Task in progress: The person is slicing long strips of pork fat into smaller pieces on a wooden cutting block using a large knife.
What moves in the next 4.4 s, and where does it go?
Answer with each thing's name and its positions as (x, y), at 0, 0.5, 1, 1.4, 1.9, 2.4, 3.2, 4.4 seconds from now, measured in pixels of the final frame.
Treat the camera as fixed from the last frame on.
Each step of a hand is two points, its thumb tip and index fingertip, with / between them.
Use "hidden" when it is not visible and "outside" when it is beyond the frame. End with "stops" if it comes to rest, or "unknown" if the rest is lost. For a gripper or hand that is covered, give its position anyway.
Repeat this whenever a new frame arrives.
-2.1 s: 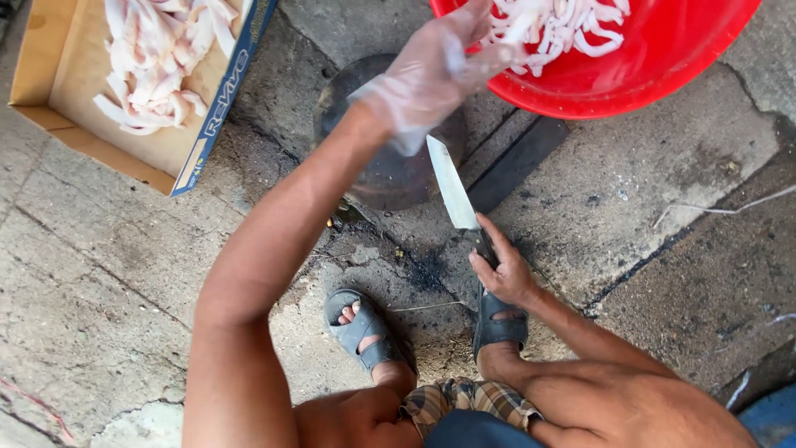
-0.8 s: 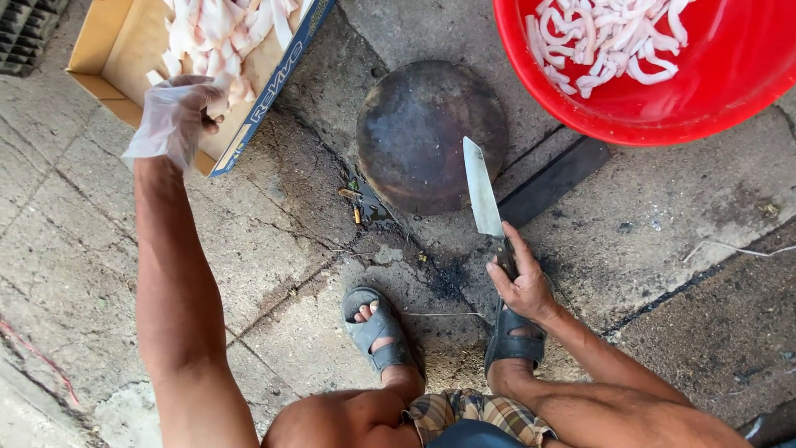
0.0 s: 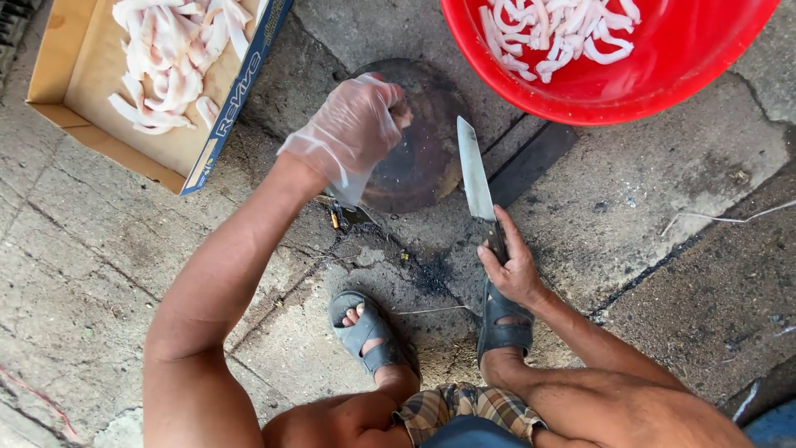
large kitchen knife: (479, 190) (473, 190) (499, 197) (435, 158) (407, 162) (408, 160) (405, 148) (399, 127)
left hand: (398, 115)/(400, 125) (416, 177)/(407, 178) (399, 78)/(390, 76) (367, 82)/(379, 80) (395, 138)/(392, 115) (396, 139)/(395, 115) (395, 139)/(396, 120) (392, 138)/(390, 120)
right hand: (485, 249)/(499, 208) (478, 247)/(487, 205) (531, 249)/(518, 196) (439, 212)/(450, 173) (414, 223)/(412, 184) (414, 223)/(414, 183) (410, 214)/(410, 174) (409, 191)/(407, 149)

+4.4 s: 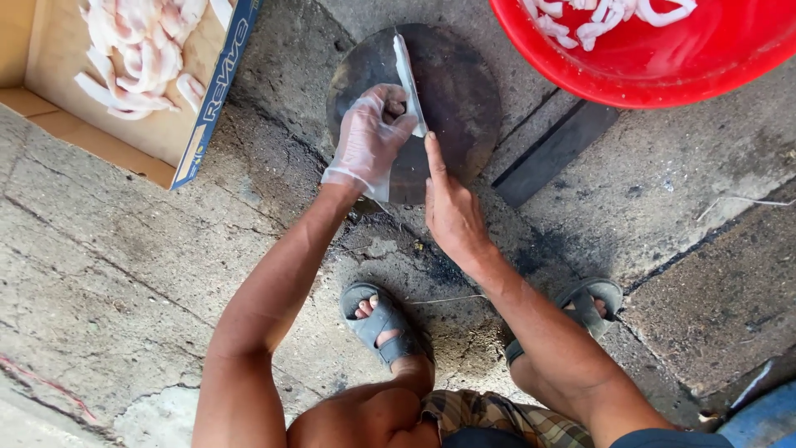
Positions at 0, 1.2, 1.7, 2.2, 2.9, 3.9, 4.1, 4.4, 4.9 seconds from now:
large kitchen knife: (419, 112) (413, 90) (416, 97) (420, 118) (422, 128) (421, 129) (421, 129) (422, 128) (430, 171)
long pork fat strip: (409, 88) (407, 84) (413, 98) (415, 117) (417, 126) (415, 121) (419, 123) (419, 125) (427, 129)
left hand: (409, 122)/(407, 101) (417, 121)/(412, 116) (389, 72)/(396, 79) (383, 79)/(392, 80) (392, 93)/(396, 82) (422, 150)/(412, 155) (423, 145)/(418, 154) (422, 147)/(422, 153) (407, 144)/(420, 144)
right hand: (429, 184)/(429, 138) (422, 155)/(422, 106) (420, 168)/(433, 117) (423, 194)/(433, 144) (422, 201)/(436, 155) (434, 198)/(433, 148) (431, 205)/(434, 156) (431, 207)/(434, 157) (422, 242)/(437, 205)

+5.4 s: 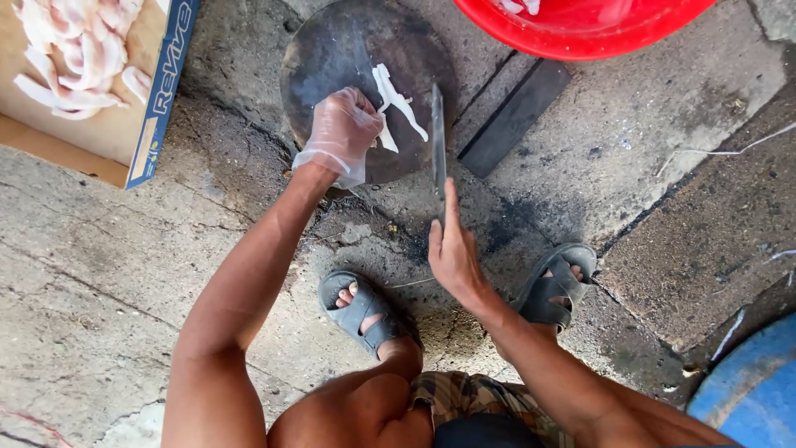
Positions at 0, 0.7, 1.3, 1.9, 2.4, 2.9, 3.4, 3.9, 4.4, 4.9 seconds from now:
large kitchen knife: (439, 159) (405, 130) (385, 90) (447, 111) (412, 139) (439, 127) (416, 140) (392, 136) (370, 139) (372, 134)
long pork fat strip: (392, 105) (388, 104) (381, 94) (386, 104) (370, 106) (376, 118) (366, 121) (362, 116) (356, 107) (363, 112)
left hand: (370, 117)/(373, 122) (372, 100)/(372, 105) (384, 112)/(382, 112) (377, 133)/(380, 133) (367, 150)/(372, 132) (383, 130)/(383, 120) (352, 81)/(356, 81) (335, 93)/(335, 85) (343, 94)/(340, 74) (348, 85)/(346, 74)
right hand: (437, 225)/(453, 188) (419, 196)/(425, 155) (402, 160)/(394, 107) (449, 180)/(460, 123) (433, 203)/(431, 155) (448, 195)/(452, 149) (427, 204)/(437, 163) (406, 209)/(410, 165) (389, 209)/(384, 165) (383, 205)/(385, 161)

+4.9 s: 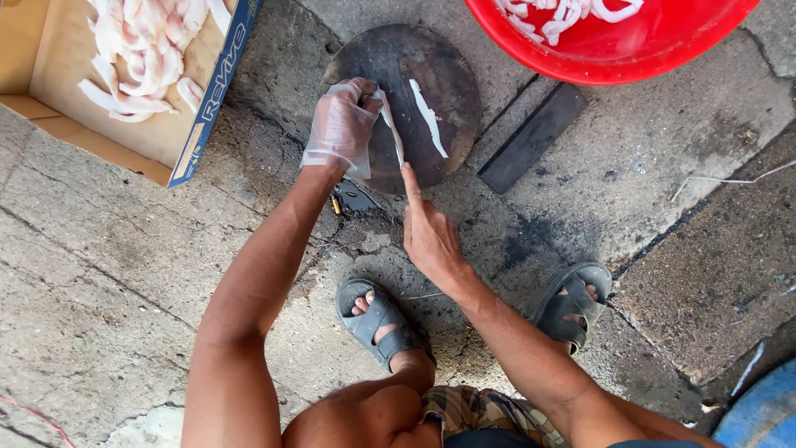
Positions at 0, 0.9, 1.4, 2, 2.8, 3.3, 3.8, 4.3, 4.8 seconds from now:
large kitchen knife: (399, 144) (397, 137) (387, 112) (424, 175) (426, 177) (432, 177) (433, 168) (430, 166) (450, 150)
long pork fat strip: (391, 124) (391, 120) (390, 113) (403, 143) (397, 109) (534, 19) hidden hidden hidden
pork fat strip: (190, 93) (190, 93) (190, 93) (190, 93) (190, 93) (190, 93) (180, 78) (170, 61) (377, 82)
left hand: (379, 99)/(377, 90) (374, 96)/(381, 95) (374, 92)/(385, 94) (388, 102)/(379, 76) (402, 125)/(407, 105) (528, 2)/outside (163, 68)/(158, 108) (186, 48)/(173, 49) (384, 84)/(382, 52)
right hand: (405, 213)/(410, 169) (403, 213)/(408, 162) (388, 190)/(398, 140) (428, 235)/(433, 205) (450, 219)/(447, 188) (450, 219)/(444, 189) (450, 217)/(446, 187) (447, 215)/(445, 185) (459, 201)/(457, 171)

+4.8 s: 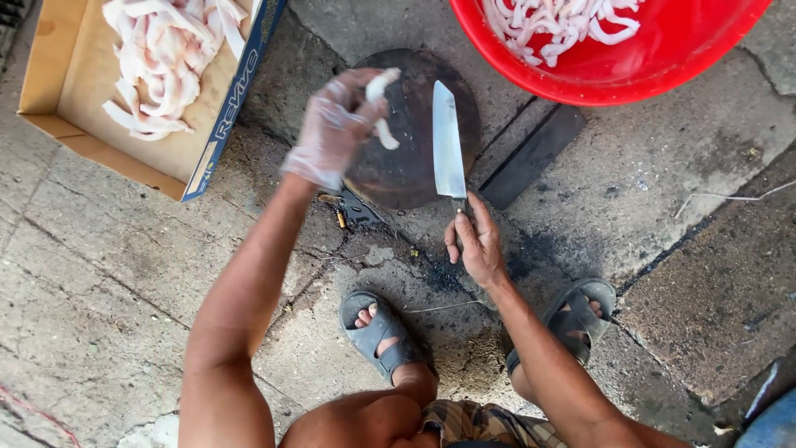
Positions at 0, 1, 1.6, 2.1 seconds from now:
large kitchen knife: (450, 168) (454, 170) (423, 193) (437, 178)
pork fat strip: (378, 106) (407, 127) (395, 116) (394, 116)
left hand: (385, 107)/(383, 77) (409, 104)/(407, 111) (388, 85)/(399, 63) (384, 115)/(385, 102)
right hand: (459, 217)/(458, 188) (460, 221)/(467, 192) (436, 241)/(440, 217) (446, 230)/(453, 198)

